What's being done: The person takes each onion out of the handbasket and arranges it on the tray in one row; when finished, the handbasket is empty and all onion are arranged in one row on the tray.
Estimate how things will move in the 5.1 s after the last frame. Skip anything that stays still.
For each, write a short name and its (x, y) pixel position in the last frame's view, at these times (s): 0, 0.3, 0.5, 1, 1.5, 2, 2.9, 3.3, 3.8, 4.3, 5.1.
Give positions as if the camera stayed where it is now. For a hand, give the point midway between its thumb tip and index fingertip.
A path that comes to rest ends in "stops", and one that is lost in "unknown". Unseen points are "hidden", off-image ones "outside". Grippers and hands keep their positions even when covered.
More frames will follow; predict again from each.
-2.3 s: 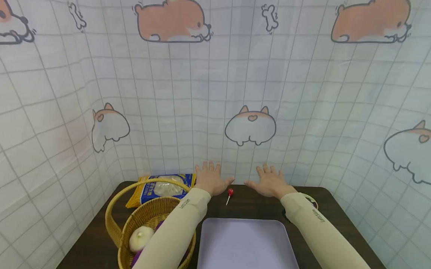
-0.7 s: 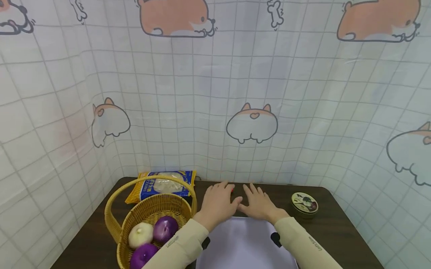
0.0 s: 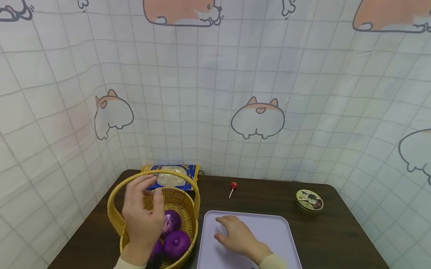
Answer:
purple onion: (176, 244) (176, 244) (176, 244) (176, 244) (176, 244) (175, 244) (174, 242) (175, 238) (196, 228) (215, 222) (215, 226)
left hand: (160, 181) (120, 183) (120, 187) (126, 198) (136, 208) (137, 212) stops
right hand: (215, 223) (206, 228) (202, 229) (193, 230) (178, 236) (173, 240) (171, 239) (173, 233) (192, 221) (211, 217) (212, 220)

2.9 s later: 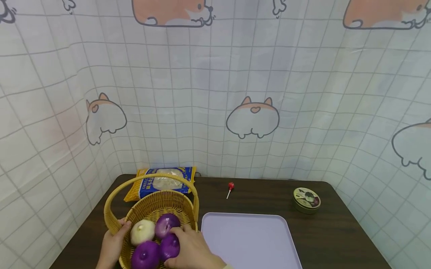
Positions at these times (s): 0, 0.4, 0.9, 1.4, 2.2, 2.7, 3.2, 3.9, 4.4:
purple onion: (172, 247) (173, 243) (194, 232) (213, 225) (213, 228) (210, 228) (210, 225) stops
right hand: (168, 244) (171, 238) (189, 225) (208, 220) (210, 223) (208, 222) (209, 220) (210, 218) (211, 207)

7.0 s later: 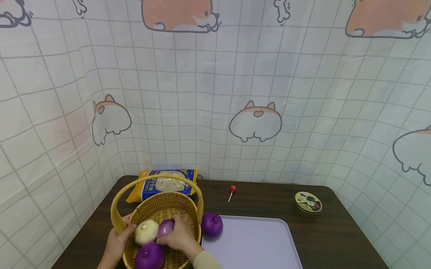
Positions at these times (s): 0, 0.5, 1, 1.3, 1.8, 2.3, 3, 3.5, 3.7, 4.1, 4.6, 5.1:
purple and white onion: (168, 230) (169, 227) (175, 228) (185, 231) (208, 225) (231, 212) (244, 217) (246, 222) (246, 224) (241, 228) (237, 227) (234, 227)
right hand: (166, 225) (167, 221) (172, 221) (181, 223) (205, 219) (230, 207) (242, 210) (244, 217) (244, 219) (239, 224) (237, 225) (235, 225)

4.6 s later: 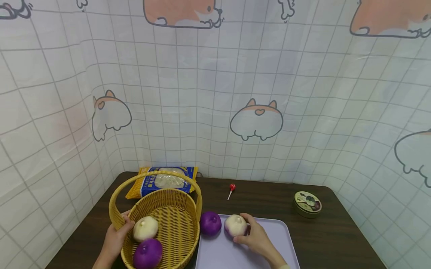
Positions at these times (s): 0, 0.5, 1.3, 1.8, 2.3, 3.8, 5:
right hand: (236, 223) (234, 223) (235, 222) (234, 213) (202, 224) (153, 248) (152, 250)

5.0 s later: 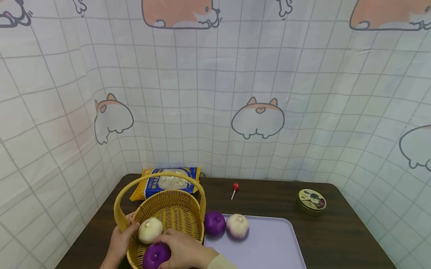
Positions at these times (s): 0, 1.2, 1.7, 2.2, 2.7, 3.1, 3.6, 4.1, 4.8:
purple onion: (156, 256) (169, 241) (187, 237) (211, 233) (233, 230) (246, 225) (260, 222) (265, 225) (262, 227)
right hand: (157, 251) (167, 237) (185, 230) (209, 225) (229, 223) (242, 219) (258, 215) (263, 218) (261, 221)

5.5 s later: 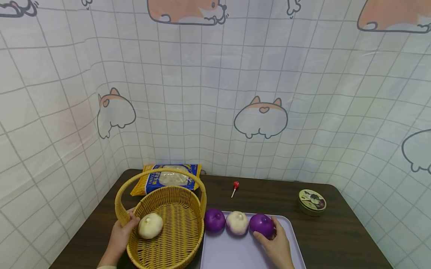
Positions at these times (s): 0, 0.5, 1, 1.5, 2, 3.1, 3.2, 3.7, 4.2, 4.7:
right hand: (261, 220) (263, 217) (254, 218) (209, 225) (185, 229) (164, 220) (163, 218) (158, 213) (154, 216) (149, 225)

